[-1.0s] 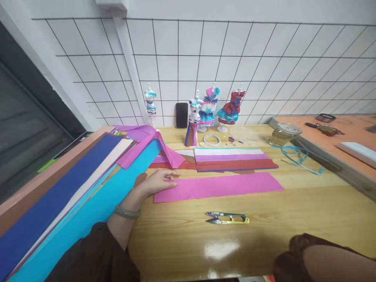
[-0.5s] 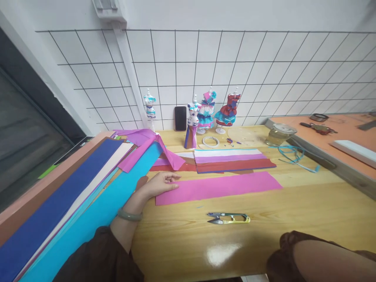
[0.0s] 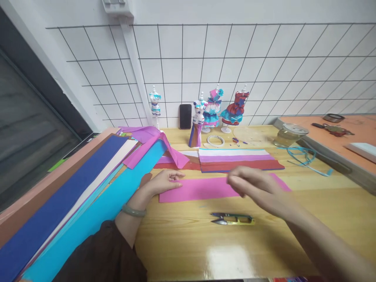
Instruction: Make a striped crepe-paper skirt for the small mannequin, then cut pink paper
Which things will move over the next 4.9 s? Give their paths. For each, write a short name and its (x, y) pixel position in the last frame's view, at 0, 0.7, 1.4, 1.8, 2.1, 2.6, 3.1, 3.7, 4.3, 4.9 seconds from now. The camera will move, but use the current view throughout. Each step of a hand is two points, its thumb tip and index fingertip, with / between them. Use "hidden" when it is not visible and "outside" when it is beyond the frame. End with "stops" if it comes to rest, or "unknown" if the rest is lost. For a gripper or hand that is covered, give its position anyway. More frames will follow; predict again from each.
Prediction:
turquoise crepe paper sheet: (101, 205) (101, 205) (101, 205) (101, 205) (101, 205) (101, 205) (101, 205) (101, 205) (122, 194) (107, 195)
crumpled pink crepe paper piece: (156, 142) (156, 142) (156, 142) (156, 142) (156, 142) (156, 142) (156, 142) (156, 142) (156, 142) (170, 145)
left hand: (183, 186)/(185, 176) (204, 200)/(203, 183) (210, 223)/(210, 191) stops

